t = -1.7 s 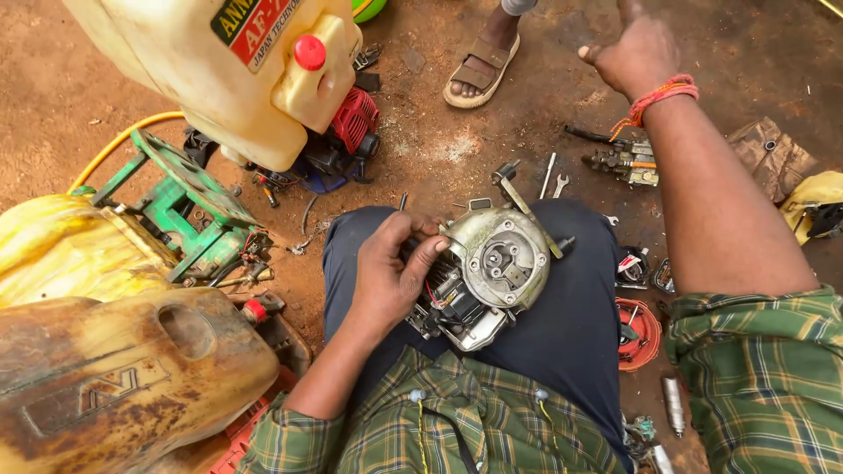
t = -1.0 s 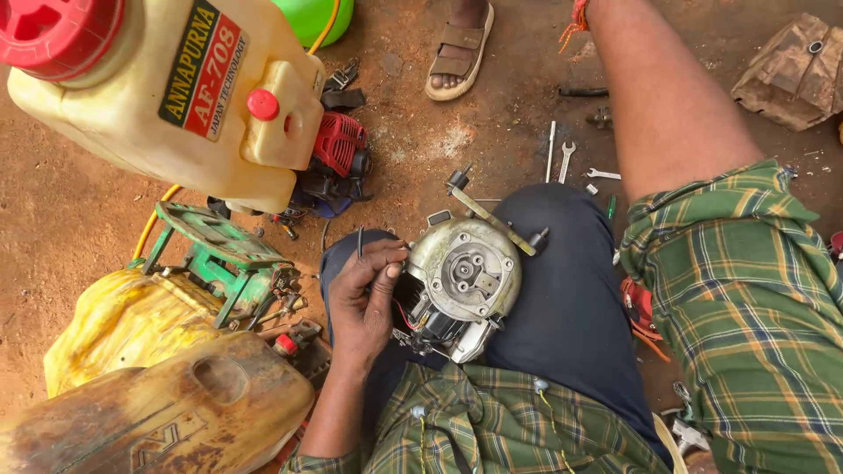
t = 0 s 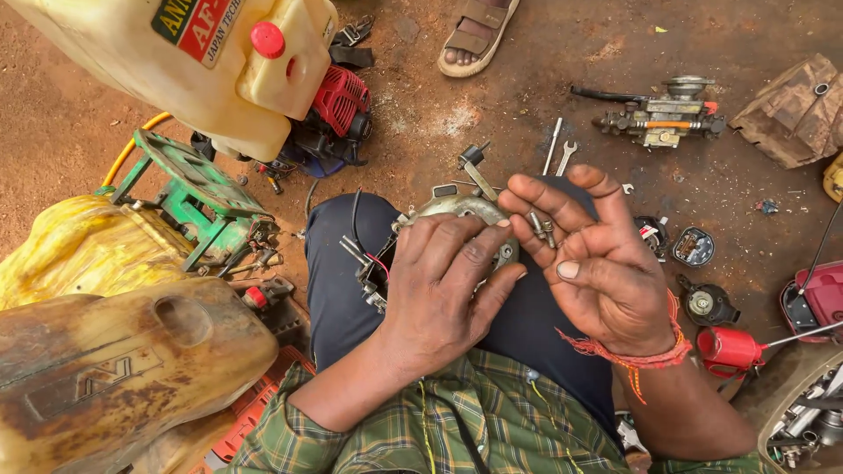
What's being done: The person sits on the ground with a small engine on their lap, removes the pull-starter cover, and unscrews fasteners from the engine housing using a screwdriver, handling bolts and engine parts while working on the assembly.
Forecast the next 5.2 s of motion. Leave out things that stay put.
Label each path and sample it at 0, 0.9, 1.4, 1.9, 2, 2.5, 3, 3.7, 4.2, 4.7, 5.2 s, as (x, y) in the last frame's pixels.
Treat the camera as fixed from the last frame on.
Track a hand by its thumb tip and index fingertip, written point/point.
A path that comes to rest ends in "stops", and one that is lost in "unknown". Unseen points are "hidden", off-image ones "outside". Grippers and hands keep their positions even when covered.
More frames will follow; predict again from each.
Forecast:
small metal engine with mounting bracket: (435, 250) (433, 234) (457, 256) (425, 263) (424, 265) (426, 261) (442, 252) (463, 260) (475, 251) (468, 245) (447, 251)
small metal bolts: (541, 229) (539, 234) (493, 303) (477, 308) (478, 306) (477, 302) (472, 296) (487, 292) hidden hidden hidden
left hand: (517, 275)/(506, 224) (519, 241)/(525, 217) (521, 204)/(521, 183) (514, 212)/(507, 195) (514, 212)/(506, 194) (517, 215)/(509, 196) (519, 212)/(511, 197) (516, 204)/(515, 190) (515, 187)/(512, 172) (487, 202)/(486, 184) (466, 202)/(459, 186)
right hand: (565, 267)/(569, 173) (555, 256)/(547, 233) (499, 314)/(515, 304) (488, 312)/(487, 302) (493, 312)/(487, 301) (491, 304)/(482, 292) (496, 312)/(476, 289) (499, 312)/(494, 288) (537, 237)/(549, 187) (520, 224)/(540, 191) (505, 228)/(549, 190)

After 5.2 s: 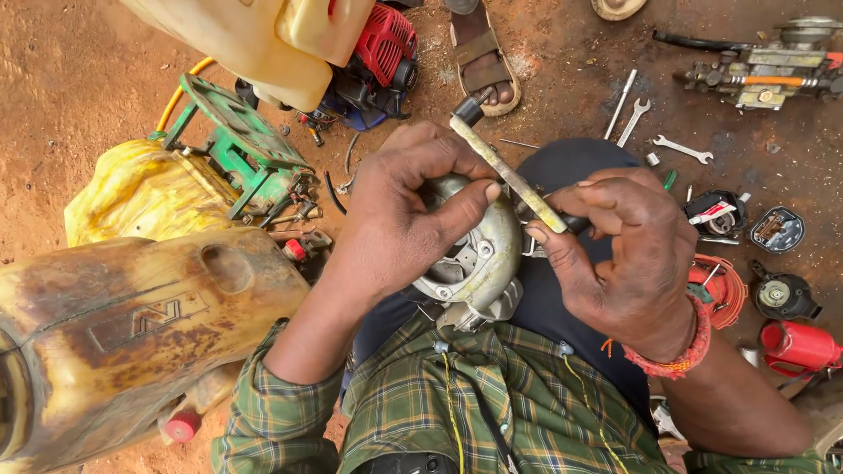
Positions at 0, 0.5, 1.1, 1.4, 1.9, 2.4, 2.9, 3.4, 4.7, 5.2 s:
small metal engine with mounting bracket: (468, 250) (478, 242) (492, 238) (493, 234) (516, 233) (493, 226) (502, 231) (476, 244) (446, 286) (450, 283)
yellow and black T-handle screwdriver: hidden hidden hidden hidden hidden (727, 273) (727, 273) (720, 283) (579, 300) (505, 340)
left hand: (492, 196)/(485, 177) (490, 187)/(476, 174) (491, 185)/(486, 173) (494, 188)/(490, 174) (504, 194)/(499, 180) (466, 210)/(434, 185) (493, 234)/(462, 168) (452, 230)/(450, 189) (486, 259)/(487, 196) (490, 260)/(491, 194)
right hand: (537, 226)/(592, 189) (534, 224)/(593, 183) (532, 228)/(588, 191) (528, 232)/(577, 195) (537, 234)/(581, 197) (668, 288)/(674, 248) (725, 301)/(729, 280) (646, 305)/(639, 292) (602, 254)/(631, 244) (545, 295)/(537, 292)

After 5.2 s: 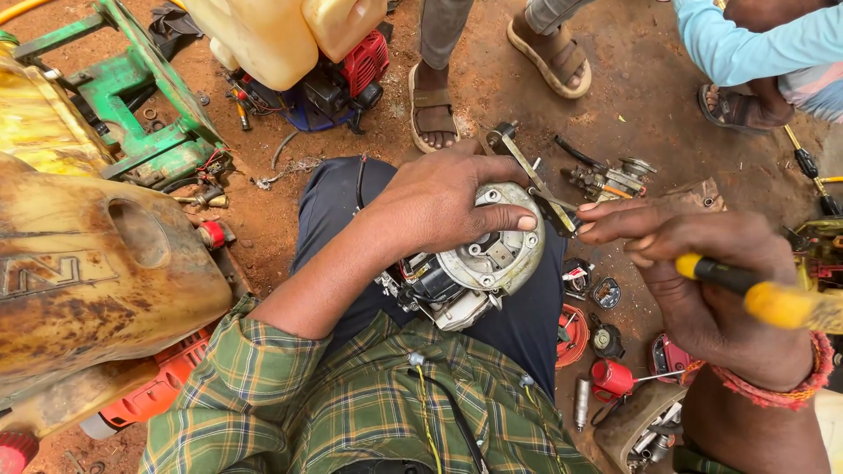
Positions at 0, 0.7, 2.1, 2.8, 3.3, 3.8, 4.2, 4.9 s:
yellow and black T-handle screwdriver: (665, 257) (669, 197) (661, 176) (648, 166) (645, 177) (635, 185) (638, 176) (655, 164)
left hand: (533, 232)/(528, 181) (533, 236)/(526, 185) (531, 221)/(519, 176) (527, 218)/(516, 175) (526, 218)/(518, 176) (527, 219)/(516, 179) (525, 218)/(515, 176) (528, 215)/(512, 172)
right hand: (647, 244)/(664, 232) (726, 218)/(694, 169) (699, 196)/(687, 151) (679, 184)/(697, 128) (700, 169)/(719, 120) (656, 192)/(649, 154) (656, 193)/(697, 118) (626, 191)/(678, 144)

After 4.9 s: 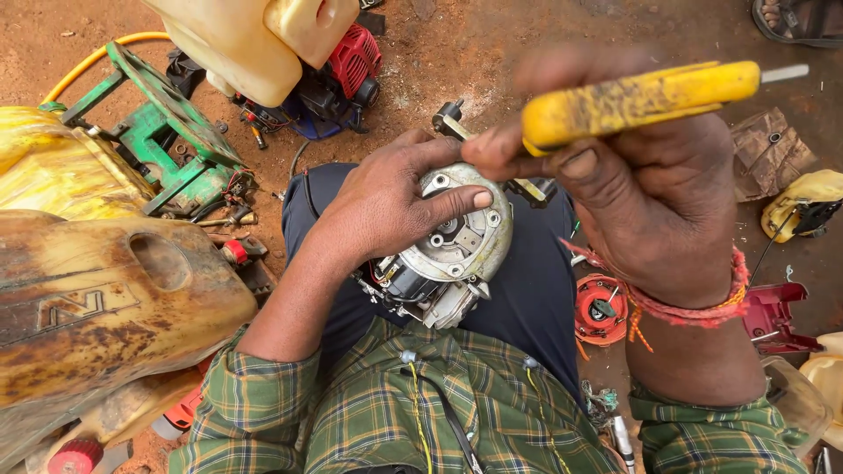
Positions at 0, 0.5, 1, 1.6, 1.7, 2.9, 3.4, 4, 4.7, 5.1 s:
small metal engine with mounting bracket: (439, 244) (439, 244) (441, 242) (450, 243) (454, 244) (455, 252) (441, 249) (438, 241) (430, 243) (415, 242)
yellow and black T-handle screwdriver: (580, 132) (563, 126) (571, 157) (592, 163) (622, 143) (645, 200) (615, 215) (657, 232) (653, 259) (652, 261)
left hand: (485, 201)/(470, 156) (487, 202)/(473, 160) (488, 208)/(476, 161) (509, 206)/(494, 158) (513, 210)/(499, 165) (517, 216)/(498, 174) (515, 230)/(501, 192) (523, 239)/(513, 195) (516, 247)/(500, 209) (507, 243)/(484, 213)
right hand: (538, 170)/(591, 107) (544, 162)/(596, 75) (545, 174)/(585, 124) (581, 166)/(650, 90) (583, 169)/(655, 100) (684, 216)/(684, 158) (639, 219)/(748, 136) (769, 223)/(779, 151) (708, 269)/(679, 252) (680, 267)/(701, 274)

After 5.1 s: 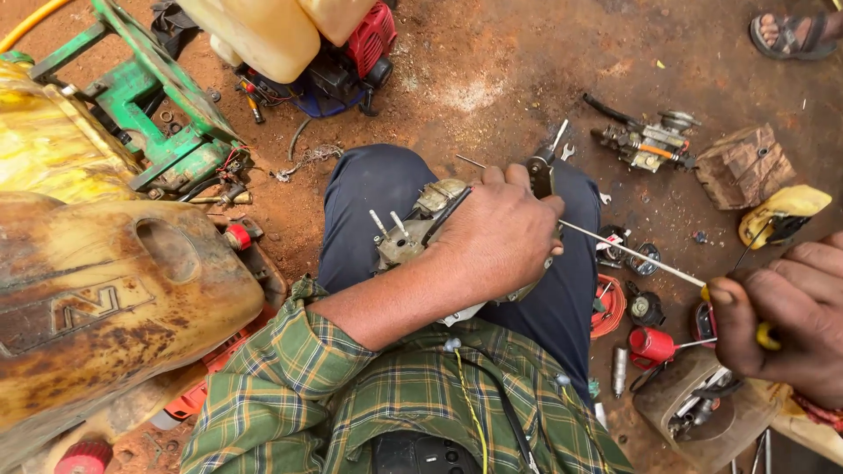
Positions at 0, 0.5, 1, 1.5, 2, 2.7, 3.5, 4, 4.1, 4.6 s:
small metal engine with mounting bracket: (461, 244) (471, 242) (472, 236) (473, 236) (469, 236) (457, 234) (452, 232) (487, 241) (486, 247) (473, 241)
yellow and black T-handle screwdriver: (692, 280) (685, 281) (676, 267) (671, 263) (675, 262) (631, 315) (605, 310) (645, 318) (650, 326) (648, 349)
left hand: (555, 253)/(534, 222) (564, 249)/(546, 215) (563, 244)/(541, 212) (561, 239)/(541, 206) (558, 236)/(542, 199) (541, 246)/(530, 236) (534, 246)/(519, 229) (489, 239)/(478, 208) (487, 258)/(481, 225) (495, 259)/(501, 239)
right hand: (720, 290)/(739, 298) (724, 273)/(729, 304) (719, 255)/(714, 290) (723, 246)/(706, 259) (707, 268)/(706, 290) (637, 341)/(634, 328) (615, 333)/(601, 328) (653, 344)/(646, 308) (654, 348)/(648, 313) (661, 373)/(668, 334)

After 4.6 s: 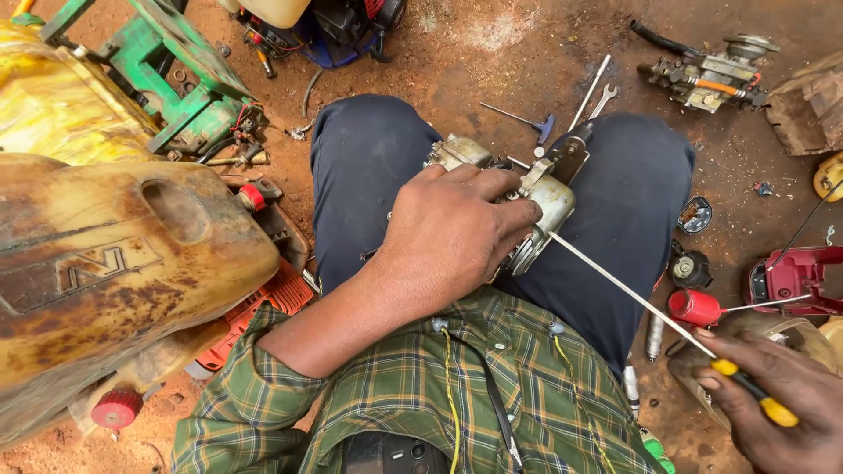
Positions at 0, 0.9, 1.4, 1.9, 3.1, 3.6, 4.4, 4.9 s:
small metal engine with mounting bracket: (498, 215) (504, 214) (503, 214) (501, 214) (470, 231) stops
yellow and black T-handle screwdriver: (692, 340) (682, 297) (688, 317) (666, 317) (670, 323) (664, 328) (675, 327) (679, 352)
left hand: (522, 237)/(531, 214) (522, 234)/(531, 215) (534, 238)/(529, 217) (532, 235)/(528, 203) (644, 345)/(688, 336) (640, 340)/(678, 338) (686, 389)/(751, 349) (711, 385)/(713, 350)
right hand: (703, 367)/(717, 326) (692, 330)/(690, 292) (712, 357)/(709, 308) (699, 359)/(687, 314) unknown

